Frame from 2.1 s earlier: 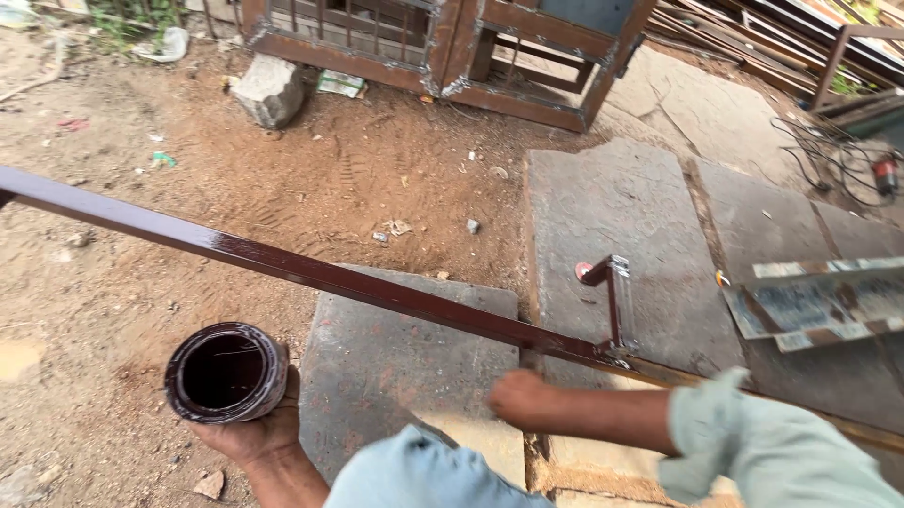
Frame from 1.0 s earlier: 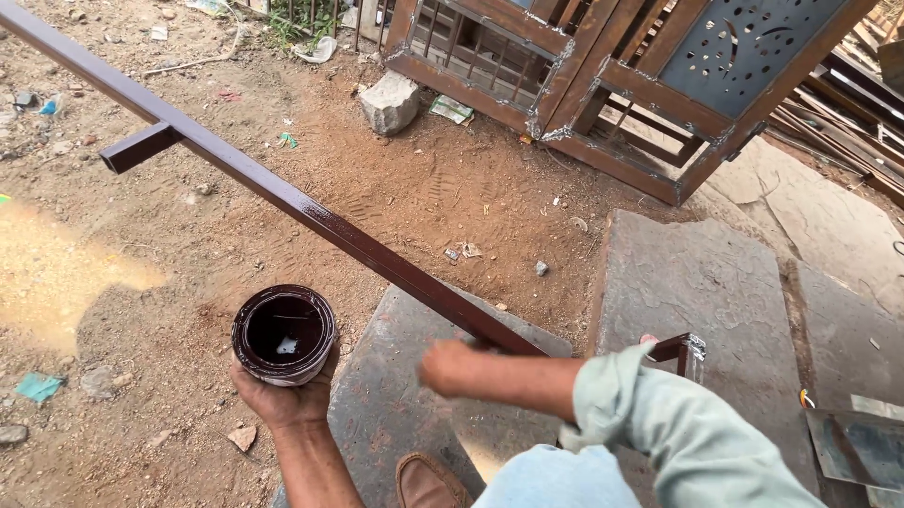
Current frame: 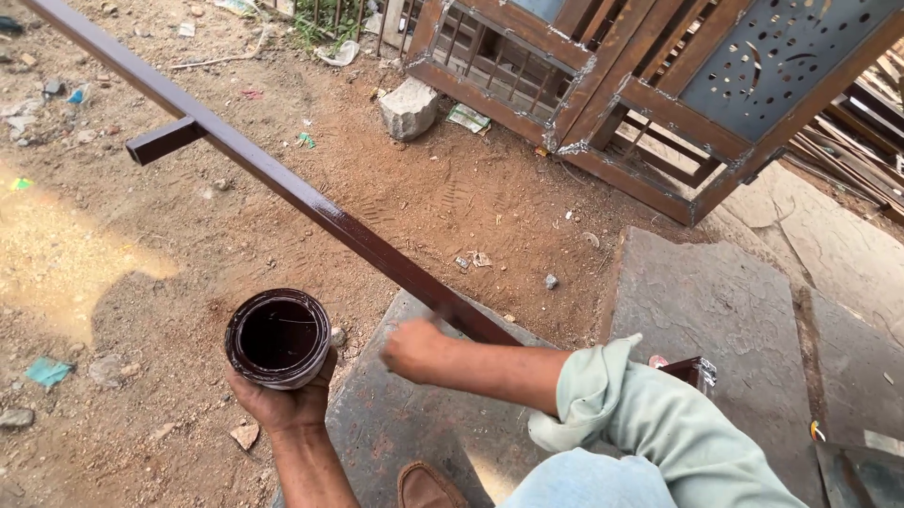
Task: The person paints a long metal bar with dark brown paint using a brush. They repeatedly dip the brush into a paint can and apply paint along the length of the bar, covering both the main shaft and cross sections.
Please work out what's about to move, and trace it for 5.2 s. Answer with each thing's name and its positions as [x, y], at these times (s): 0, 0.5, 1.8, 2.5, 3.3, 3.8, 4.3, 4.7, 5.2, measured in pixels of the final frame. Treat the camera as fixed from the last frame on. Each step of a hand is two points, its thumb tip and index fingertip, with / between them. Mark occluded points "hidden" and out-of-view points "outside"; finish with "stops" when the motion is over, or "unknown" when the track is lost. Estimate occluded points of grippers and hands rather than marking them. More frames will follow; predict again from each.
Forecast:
open can of dark brown paint: [280, 340] [273, 339] [333, 280] [465, 259] [508, 260] [497, 266] [494, 273] [509, 284] [555, 304]
paintbrush with black handle: [438, 316] [573, 413] [651, 494] outside outside outside outside outside [812, 476]
left hand: [214, 334]/[262, 285] [208, 343]/[262, 296] [321, 268]/[348, 254] [448, 242]/[486, 243] [483, 240]/[514, 236] [475, 244]/[511, 249] [474, 261]/[518, 260] [504, 273]/[530, 283] [533, 275]/[561, 273]
right hand: [395, 364]/[405, 365] [562, 472]/[566, 467] outside outside outside outside outside outside outside/[831, 494]

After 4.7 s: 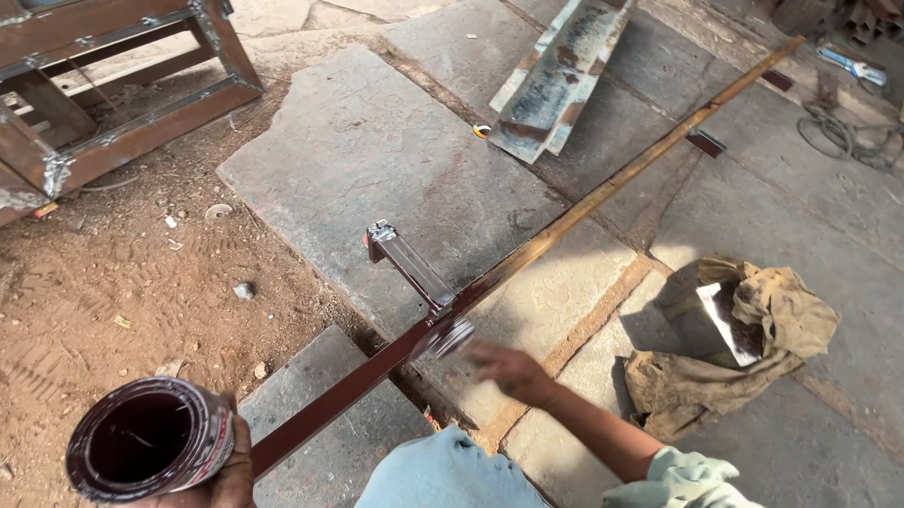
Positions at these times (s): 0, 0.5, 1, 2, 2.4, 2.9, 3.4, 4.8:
open can of dark brown paint: [151, 440] [206, 393] [174, 399] [171, 412] [153, 412] [172, 404] [163, 407] [167, 416]
paintbrush with black handle: [463, 344] [463, 250] [175, 359] [203, 359] [210, 359] [228, 320] [244, 279] [406, 201]
left hand: [129, 446]/[168, 403] [143, 419]/[168, 367] [62, 445]/[117, 362] [42, 454]/[115, 379] [14, 464]/[94, 380] [32, 445]/[113, 372] [20, 452]/[99, 374] [50, 461]/[108, 383]
right hand: [484, 366]/[475, 379] [487, 261]/[479, 249] [184, 372]/[164, 357] [218, 369]/[205, 361] [257, 349]/[227, 362] [246, 317]/[233, 307] [260, 278]/[246, 266] [405, 199]/[407, 190]

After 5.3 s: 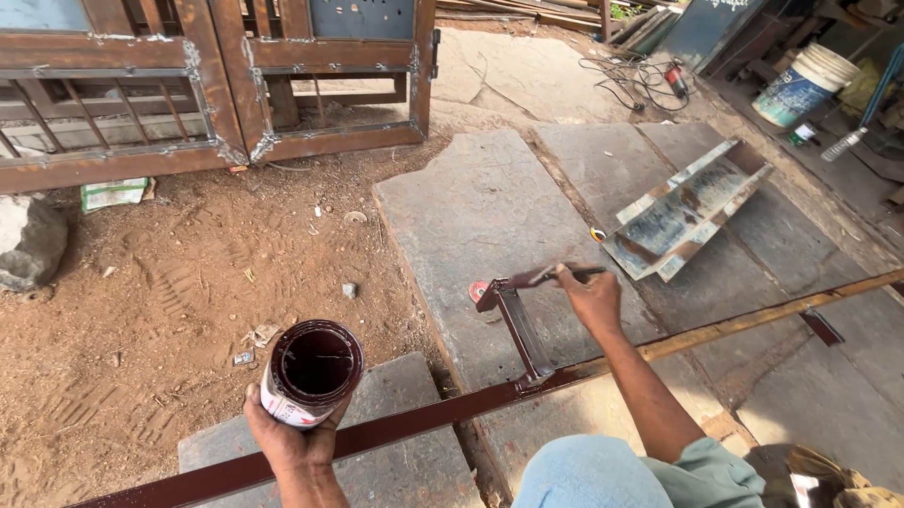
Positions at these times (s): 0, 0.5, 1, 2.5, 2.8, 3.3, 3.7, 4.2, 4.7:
open can of dark brown paint: [312, 373] [314, 373] [311, 374] [374, 296] [426, 257] [463, 280] [451, 275] stops
paintbrush with black handle: [552, 274] [535, 281] [544, 281] [544, 345] [563, 366] [590, 363] [576, 424] [570, 442] [561, 418]
left hand: [236, 370]/[281, 330] [250, 376]/[290, 336] [245, 374]/[286, 332] [343, 280]/[377, 268] [388, 251]/[428, 241] [435, 262]/[471, 258] [419, 267]/[456, 260] [419, 272]/[454, 262] [417, 275]/[450, 265]
right hand: [555, 271]/[557, 270] [540, 280]/[545, 283] [554, 269]/[555, 276] [548, 351]/[552, 344] [558, 370]/[570, 362] [588, 361]/[593, 363] [584, 450]/[577, 430] [574, 450]/[571, 436] [562, 434]/[565, 420]

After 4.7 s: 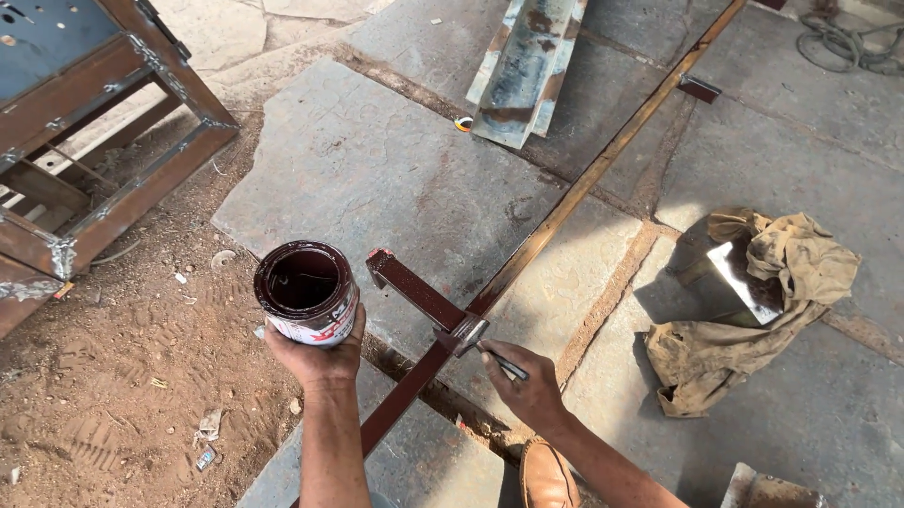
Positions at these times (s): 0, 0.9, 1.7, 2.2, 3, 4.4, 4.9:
paintbrush with black handle: [482, 347] [462, 378] [490, 350] [509, 343] [520, 280] [562, 257] [493, 348]
left hand: [269, 316]/[302, 278] [260, 326]/[292, 288] [265, 322]/[301, 283] [258, 324]/[289, 280] [271, 307]/[306, 269] [282, 308]/[317, 272] [294, 302]/[324, 267]
right hand: [488, 362]/[487, 345] [479, 405]/[457, 387] [510, 367]/[490, 357] [513, 351]/[501, 331] [515, 302]/[503, 291] [558, 248]/[556, 246] [497, 373]/[485, 358]

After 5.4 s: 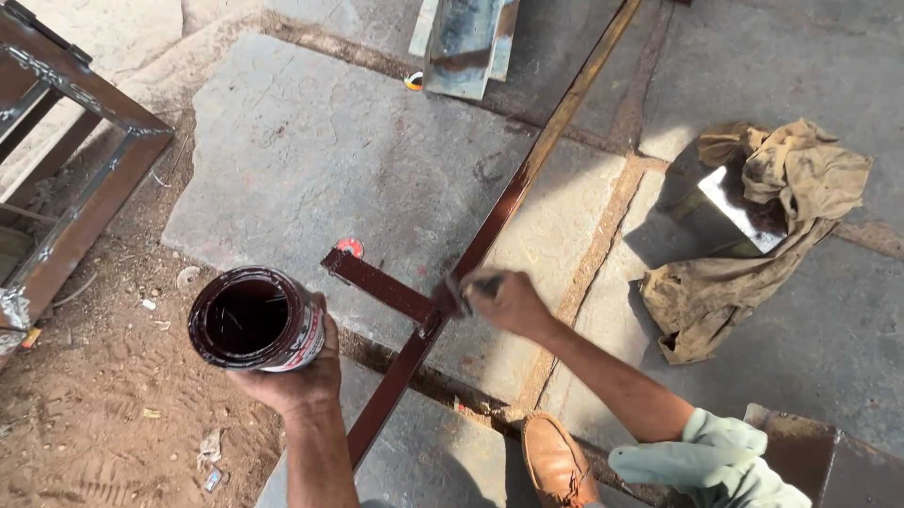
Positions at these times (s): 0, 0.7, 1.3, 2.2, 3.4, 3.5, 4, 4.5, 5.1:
open can of dark brown paint: [257, 320] [257, 319] [253, 323] [289, 336] [338, 275] [328, 269] [301, 280] [270, 307] [267, 322]
paintbrush with black handle: [469, 294] [470, 360] [524, 270] [501, 289] [518, 297] [503, 327] [545, 234] [507, 283] [440, 259]
left hand: [220, 339]/[254, 288] [220, 346]/[257, 291] [218, 346]/[258, 290] [259, 375]/[283, 313] [324, 309]/[342, 237] [313, 308]/[327, 239] [277, 313]/[300, 235] [257, 334]/[279, 268] [249, 339]/[271, 283]
right hand: [476, 289]/[468, 279] [480, 392]/[470, 382] [533, 292]/[514, 281] [529, 305]/[497, 304] [510, 296]/[491, 297] [497, 333]/[480, 336] [560, 226]/[542, 220] [511, 295]/[505, 280] [446, 262]/[433, 258]

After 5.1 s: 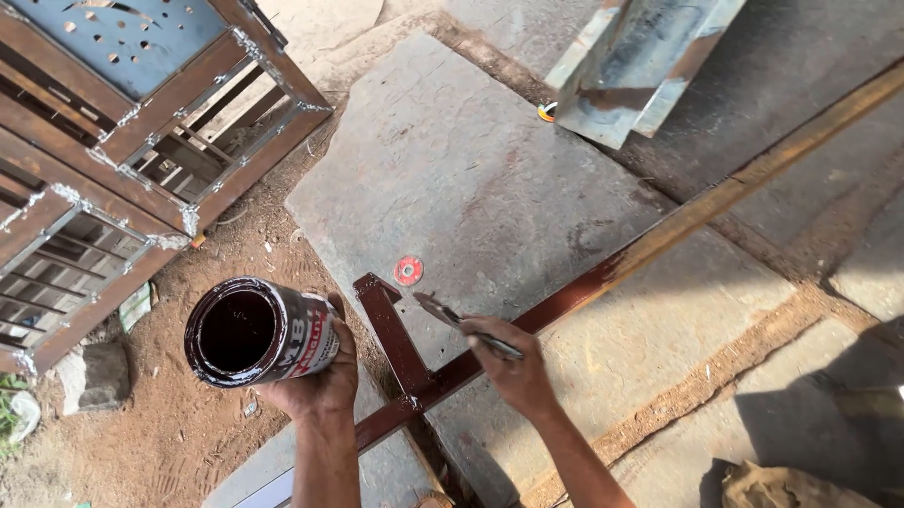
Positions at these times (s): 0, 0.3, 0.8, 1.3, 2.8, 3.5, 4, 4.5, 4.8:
open can of dark brown paint: [260, 333] [289, 330] [460, 313] [554, 325] [603, 344] [585, 347] [495, 332] [487, 320] [473, 330]
paintbrush with black handle: [466, 329] [487, 354] [657, 185] [567, 309] [679, 328] [804, 257] [701, 248] [621, 256] [759, 206]
left hand: [236, 344]/[282, 296] [256, 348]/[305, 299] [397, 325]/[437, 283] [484, 315]/[529, 289] [529, 326]/[570, 313] [516, 332]/[563, 314] [443, 331]/[481, 303] [438, 324]/[476, 297] [430, 323]/[473, 297]
right hand: [469, 337]/[461, 325] [496, 365]/[486, 347] [716, 183]/[719, 149] [549, 330]/[549, 303] [704, 349]/[697, 322] [850, 247]/[842, 222] [692, 261]/[687, 240] [628, 255]/[626, 241] [757, 196]/[765, 181]

